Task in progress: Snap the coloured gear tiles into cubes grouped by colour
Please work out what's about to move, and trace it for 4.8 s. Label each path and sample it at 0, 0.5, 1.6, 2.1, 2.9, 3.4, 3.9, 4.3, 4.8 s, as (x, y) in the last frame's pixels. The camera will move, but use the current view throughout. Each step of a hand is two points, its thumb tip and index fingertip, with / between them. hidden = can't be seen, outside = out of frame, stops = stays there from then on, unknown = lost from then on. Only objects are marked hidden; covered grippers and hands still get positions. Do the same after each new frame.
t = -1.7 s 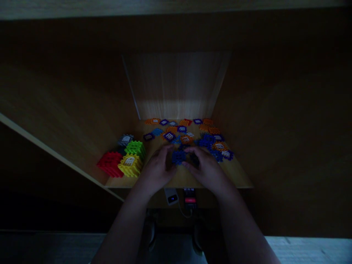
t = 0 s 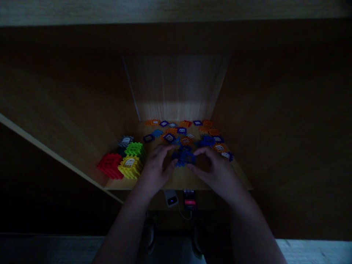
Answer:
blue gear tile: (188, 156) (181, 155) (181, 155) (179, 155) (178, 156) (178, 156) (178, 156) hidden hidden
blue gear tile: (217, 157) (217, 157) (217, 157) (217, 157) (217, 157) (213, 156) (216, 158) (188, 155) (180, 156)
left hand: (174, 160)/(177, 147) (172, 159)/(177, 155) (175, 162)/(180, 151) (172, 164)/(173, 147) (172, 164)/(172, 147) (171, 164)/(172, 148) (170, 163)/(172, 147) (175, 161)/(177, 147) (171, 160)/(177, 155)
right hand: (190, 165)/(194, 156) (187, 158)/(186, 159) (185, 162)/(189, 158) (184, 163)/(187, 157) (184, 164)/(186, 157) (202, 154)/(205, 151) (212, 159)/(216, 155) (194, 164)/(197, 157) (185, 165)/(189, 157)

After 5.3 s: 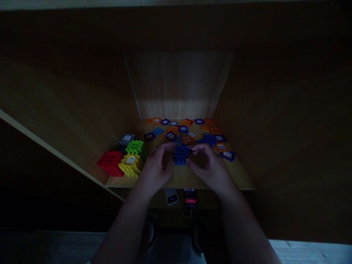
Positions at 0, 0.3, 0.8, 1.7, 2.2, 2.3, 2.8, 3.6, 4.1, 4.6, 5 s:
stack of blue gear tiles: (181, 158) (181, 158) (181, 158) (181, 158) (181, 158) (181, 158) (181, 158) (167, 156) (154, 154) stops
dark blue gear tile: (187, 148) (187, 148) (187, 148) (187, 148) (187, 148) (187, 148) (187, 148) (187, 148) (187, 148) (186, 149) (187, 156)
left hand: (171, 158)/(175, 146) (173, 164)/(174, 146) (173, 164)/(175, 146) (174, 163)/(175, 146) (173, 163)/(175, 146) (172, 162)/(174, 146) (168, 160)/(172, 145) (225, 227)/(216, 240) (219, 229)/(207, 236) (207, 206)/(200, 214) (186, 171)/(190, 162)
right hand: (188, 160)/(192, 152) (187, 161)/(188, 151) (187, 161)/(188, 152) (187, 162)/(187, 152) (230, 143)/(235, 137) (222, 145)/(224, 140) (187, 166)/(190, 152) (174, 163)/(176, 152) (159, 161)/(160, 149) (187, 155)/(187, 152) (196, 156)/(193, 156)

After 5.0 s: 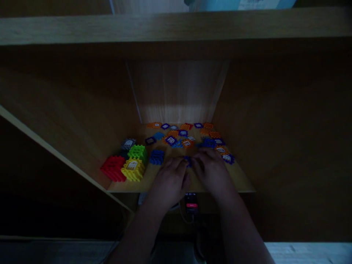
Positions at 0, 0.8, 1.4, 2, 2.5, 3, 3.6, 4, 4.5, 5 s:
dark blue gear tile: (208, 142) (208, 147) (209, 149) (201, 152) (196, 154) (184, 155) (182, 158) (188, 156) (185, 159) (185, 160)
dark blue gear tile: hidden hidden (199, 157) hidden hidden hidden (185, 176) (187, 185) hidden hidden
left hand: (187, 174)/(191, 165) (187, 174)/(190, 164) (191, 179)/(199, 165) (193, 181)/(202, 165) (194, 177)/(192, 153) (181, 165)/(187, 164) (178, 164)/(184, 173) (187, 173)/(180, 184) (189, 190)/(188, 193) (189, 189)/(188, 194)
right hand: (197, 160)/(194, 160) (208, 153)/(205, 147) (212, 149)/(217, 144) (205, 151)/(208, 146) (198, 154)/(206, 153) (190, 163)/(185, 160) (188, 169)/(189, 166) (194, 164)/(197, 155) (192, 166)/(191, 158) (192, 165)/(190, 156)

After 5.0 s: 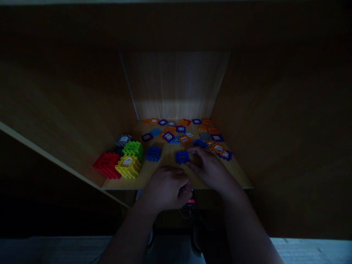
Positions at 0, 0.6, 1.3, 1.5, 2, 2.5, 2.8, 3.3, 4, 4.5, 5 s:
left hand: (185, 186)/(185, 191) (187, 183)/(183, 189) (177, 164)/(182, 155) (180, 166)/(186, 158) (183, 165)/(186, 158) (179, 162)/(179, 156) (174, 163)/(176, 155) (174, 165)/(177, 157) stops
right hand: (189, 162)/(187, 152) (188, 163)/(187, 153) (194, 159)/(188, 155) (192, 162)/(188, 157) (189, 163)/(183, 160) (189, 162)/(186, 158) (189, 159)/(189, 153) (188, 162)/(186, 153) stops

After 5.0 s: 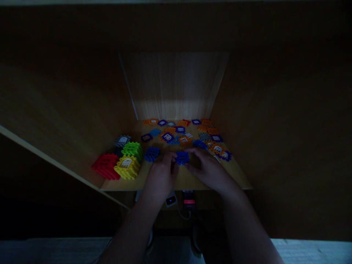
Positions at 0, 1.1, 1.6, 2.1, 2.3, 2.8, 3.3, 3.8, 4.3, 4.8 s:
dark blue gear tile: (199, 145) (199, 145) (199, 145) (199, 145) (199, 145) (200, 148) (182, 158) (183, 156) stops
left hand: (174, 165)/(177, 158) (173, 165)/(177, 157) (175, 164)/(176, 157) (175, 165)/(177, 157) (174, 165)/(177, 157) (174, 165)/(177, 157) (176, 163)/(179, 153) (176, 162)/(179, 159) (172, 163)/(174, 151) (174, 164)/(176, 154)
right hand: (187, 164)/(184, 153) (159, 212)/(142, 201) unknown

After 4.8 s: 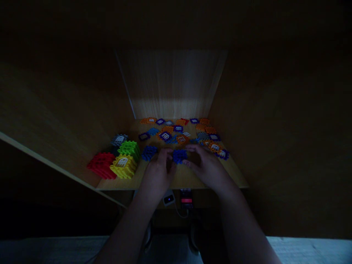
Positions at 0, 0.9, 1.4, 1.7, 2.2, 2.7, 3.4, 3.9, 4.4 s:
dark blue gear tile: (180, 158) (180, 158) (179, 157) (174, 161) (146, 175) (141, 173) stops
orange gear tile with white centre: (181, 139) (181, 139) (181, 139) (181, 139) (181, 139) (181, 139) (181, 139) (182, 140) (181, 150)
left hand: (171, 163)/(173, 153) (171, 163)/(174, 154) (185, 178)/(182, 185) (203, 200)/(196, 208) (226, 246)/(220, 250) (231, 247)/(221, 249) (196, 181)/(192, 188) (191, 174)/(190, 180) (191, 174)/(189, 179)
right hand: (185, 160)/(185, 149) (184, 161)/(184, 150) (186, 163)/(185, 148) (182, 166)/(180, 151) (153, 184)/(155, 162) (146, 181)/(149, 163) (186, 155)/(183, 148) (184, 156)/(181, 142) (187, 158)/(182, 156)

